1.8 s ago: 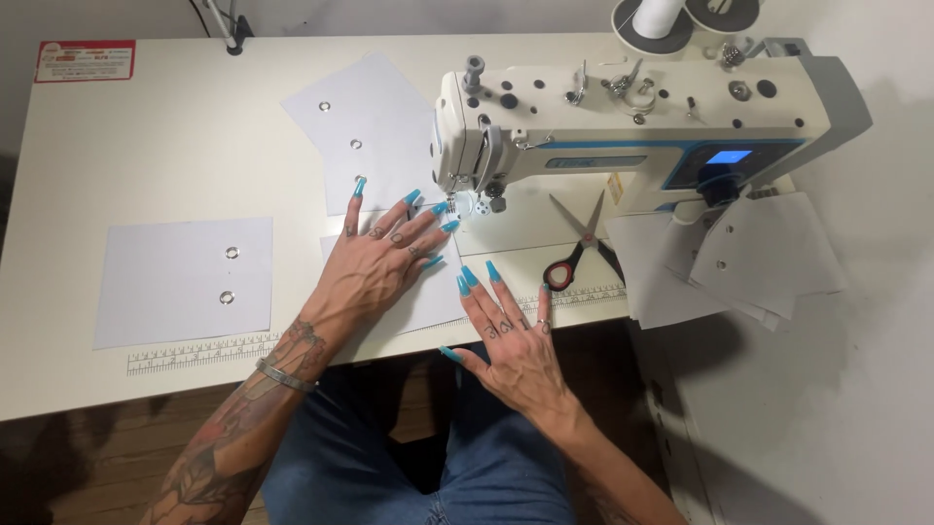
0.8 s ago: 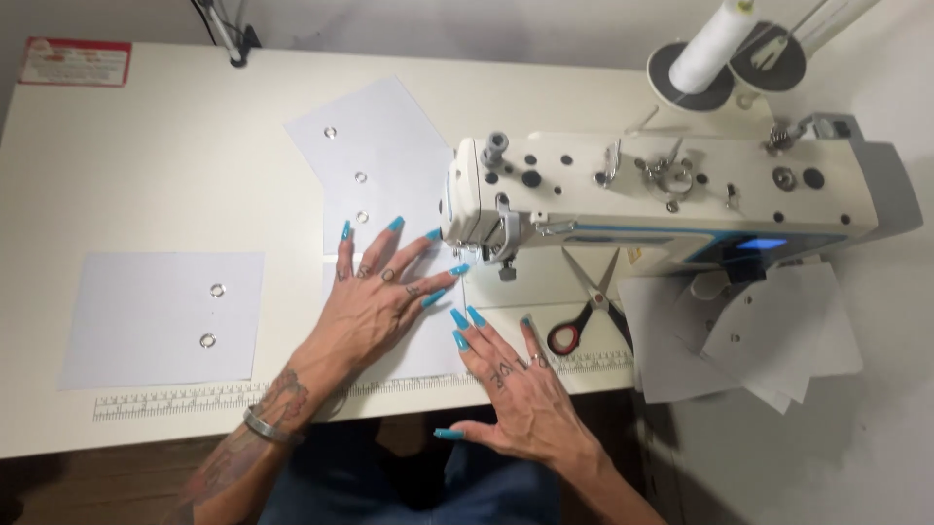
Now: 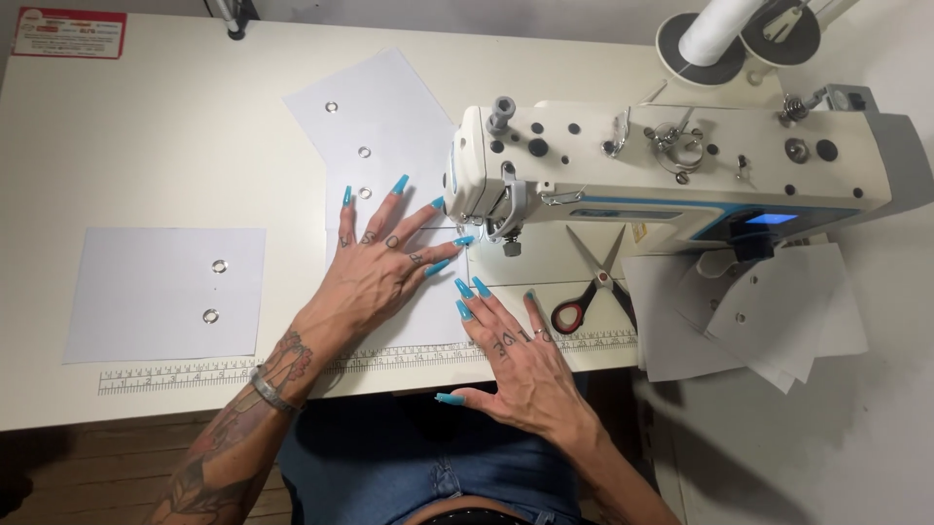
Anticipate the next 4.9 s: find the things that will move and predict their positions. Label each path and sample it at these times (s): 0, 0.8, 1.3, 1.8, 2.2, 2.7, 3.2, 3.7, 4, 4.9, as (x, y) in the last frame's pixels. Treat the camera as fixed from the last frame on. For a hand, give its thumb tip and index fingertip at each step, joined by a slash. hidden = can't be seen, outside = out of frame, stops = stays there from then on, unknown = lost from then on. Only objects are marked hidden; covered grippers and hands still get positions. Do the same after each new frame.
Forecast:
white fabric square with two eyelets: (397, 289) (396, 289) (396, 285) (395, 285) (391, 291) (392, 302) (379, 317) (395, 297) (396, 297) (397, 286)
left hand: (432, 268)/(457, 249) (433, 268)/(457, 248) (429, 277)/(452, 248) (308, 335)/(299, 295) (411, 378)/(407, 329) (406, 381)/(404, 333) (447, 337)/(468, 305) (453, 306)/(467, 267) (452, 305)/(465, 263) (452, 298)/(467, 259)
right hand: (448, 396)/(462, 317) (448, 392)/(463, 313) (445, 398)/(461, 319) (441, 397)/(459, 319) (440, 399)/(455, 324) (446, 403)/(454, 342) (442, 411)/(452, 356) (448, 391)/(462, 327) (449, 394)/(462, 329) (443, 384)/(460, 318)

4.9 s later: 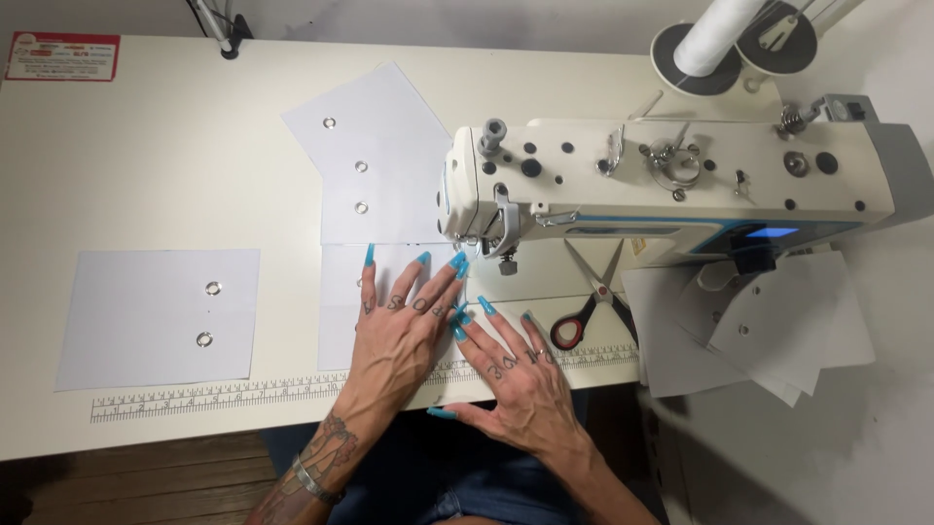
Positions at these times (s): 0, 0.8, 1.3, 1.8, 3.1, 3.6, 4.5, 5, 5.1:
white fabric square with two eyelets: (391, 306) (390, 303) (387, 309) (377, 328) (382, 326) (378, 300) (374, 260) (376, 245) (374, 245)
left hand: (448, 317)/(462, 277) (447, 311)/(460, 272) (447, 310)/(456, 282) (445, 322)/(455, 297) (425, 317)/(422, 280) (417, 294)/(417, 261) (414, 259)/(414, 228) (414, 246)/(415, 214) (416, 247)/(414, 210)
right hand: (440, 406)/(456, 338) (440, 403)/(457, 332) (438, 419)/(451, 340) (440, 430)/(444, 374) (437, 442)/(447, 371) (428, 415)/(440, 339) (432, 361)/(442, 302) (443, 337)/(449, 288) (447, 334)/(449, 287)

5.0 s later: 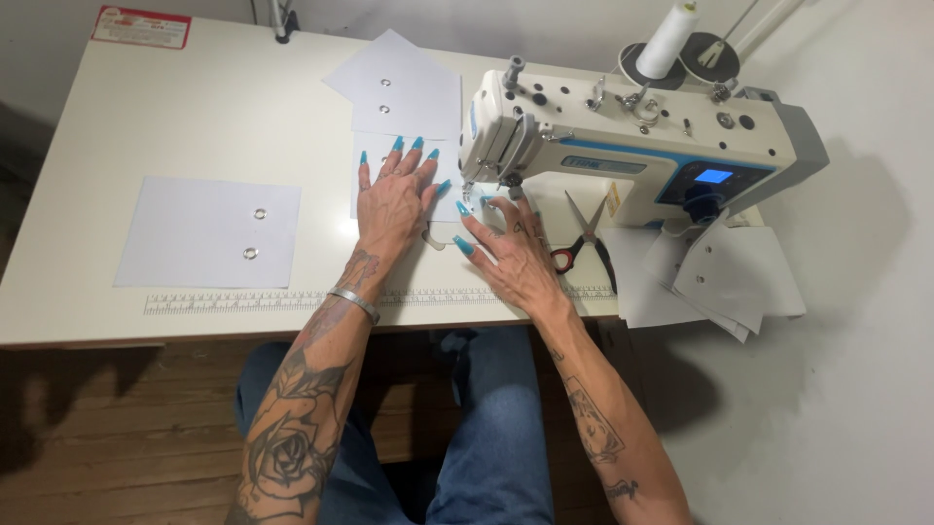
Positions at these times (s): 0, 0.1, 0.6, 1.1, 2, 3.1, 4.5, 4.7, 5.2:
white fabric square with two eyelets: (407, 178) (405, 178) (406, 169) (409, 157) stops
white fabric square with two eyelets: (210, 233) (210, 233) (210, 233) (210, 233) (337, 318) (428, 442) (407, 307) (410, 312) (420, 313)
left hand: (437, 183)/(437, 160) (440, 183)/(438, 156) (441, 173)/(440, 150) (442, 164)/(441, 144) (332, 366)/(342, 337) (392, 410)/(393, 408) (416, 255)/(439, 218) (414, 258)/(443, 235) (424, 266)/(441, 244)
right hand: (463, 247)/(465, 219) (465, 247)/(465, 217) (462, 252)/(465, 221) (458, 261)/(468, 236) (501, 301)/(494, 288) (471, 407)/(476, 413) (454, 252)/(456, 240) (464, 253)/(453, 244) (475, 264)/(463, 255)

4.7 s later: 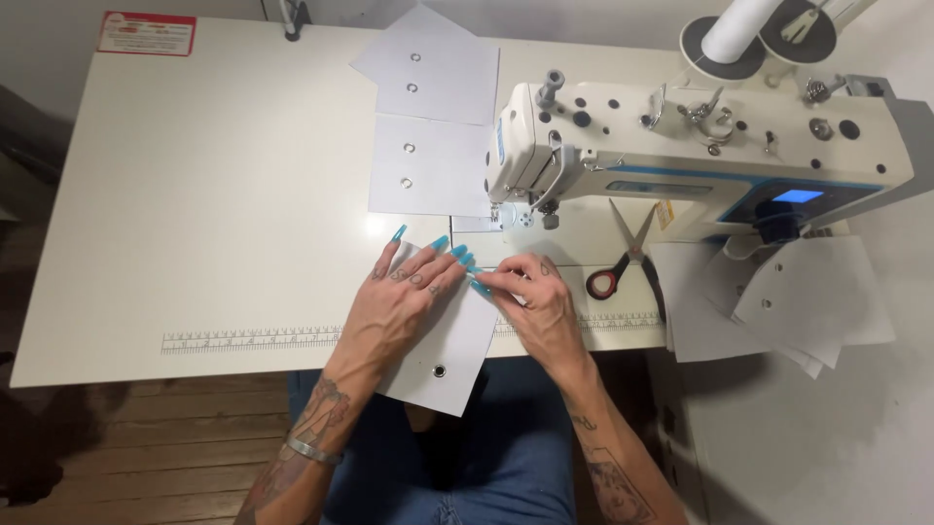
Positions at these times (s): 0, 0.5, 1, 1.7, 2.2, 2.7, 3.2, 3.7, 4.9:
white fabric square with two eyelets: (433, 332) (444, 327) (445, 326) (446, 324) (439, 333) (439, 333) (440, 335) (441, 333) (452, 310)
left hand: (436, 286)/(467, 261) (445, 297)/(464, 273) (440, 290)/(462, 274) (456, 295)/(453, 277) (443, 295)/(446, 278) (473, 327)/(467, 273) (466, 320)/(462, 275) (467, 329)/(457, 272) (475, 272)/(488, 226)
right hand: (489, 287)/(477, 278) (501, 298)/(489, 288) (498, 314)/(488, 285) (501, 313)/(487, 287) (500, 313)/(488, 291) (497, 320)/(485, 296) (455, 322)/(467, 272) (448, 342)/(477, 278) (509, 335)/(536, 287)

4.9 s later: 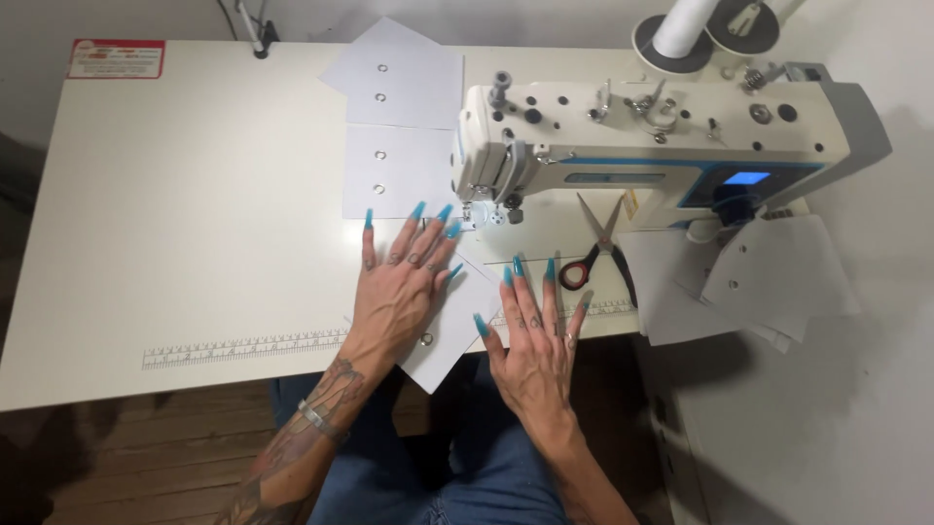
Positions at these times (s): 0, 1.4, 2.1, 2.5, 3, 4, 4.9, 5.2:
white fabric square with two eyelets: (426, 309) (408, 265) (410, 267) (412, 263) (412, 265) (404, 291) (405, 288) (409, 285)
left hand: (445, 271)/(455, 225) (461, 276)/(472, 238) (452, 266)/(470, 241) (454, 265)/(469, 240) (452, 266)/(470, 243) (453, 276)/(469, 262) (457, 280)/(469, 264) (459, 273)/(472, 255)
right hand: (482, 328)/(506, 281) (462, 361)/(466, 308) (466, 359)/(469, 303) (463, 355)/(470, 301) (465, 358)/(470, 304) (462, 377)/(460, 332) (467, 375)/(463, 332) (471, 374)/(465, 327)

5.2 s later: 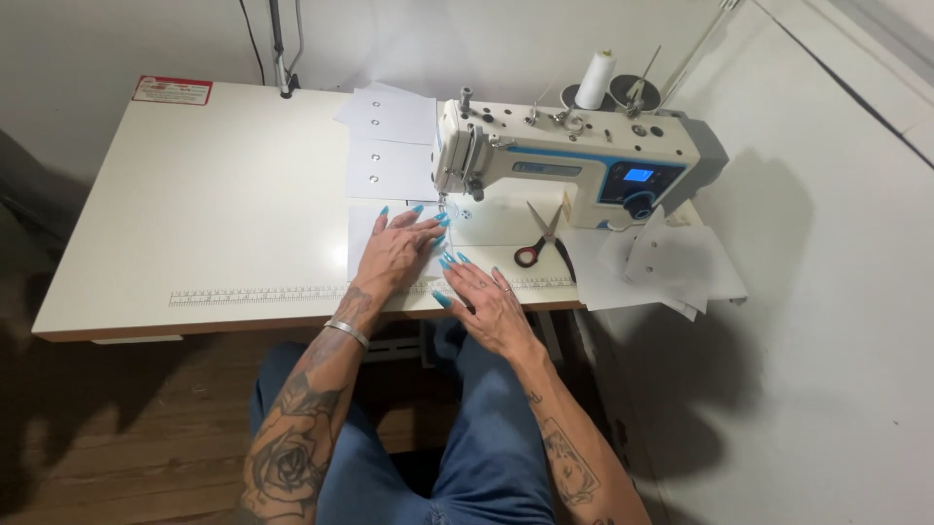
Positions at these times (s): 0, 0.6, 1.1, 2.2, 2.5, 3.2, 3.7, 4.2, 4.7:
white fabric square with two eyelets: (397, 242) (395, 237) (391, 230) (385, 211) (384, 206) (386, 194) (386, 188) stops
left hand: (435, 240)/(445, 231) (433, 233)/(433, 228) (426, 230)/(429, 217) (424, 211)/(426, 201) (424, 209)/(426, 198) (422, 197)/(425, 186) (421, 194)/(424, 185) (419, 190)/(420, 182) (418, 185)/(424, 182)
right hand: (444, 300)/(440, 273) (442, 294)/(440, 269) (436, 288)/(436, 261) (428, 262)/(432, 238) (429, 258)/(431, 236) (426, 257)/(432, 227) (425, 257)/(433, 228) (431, 275)/(436, 259) (429, 260)/(435, 232)

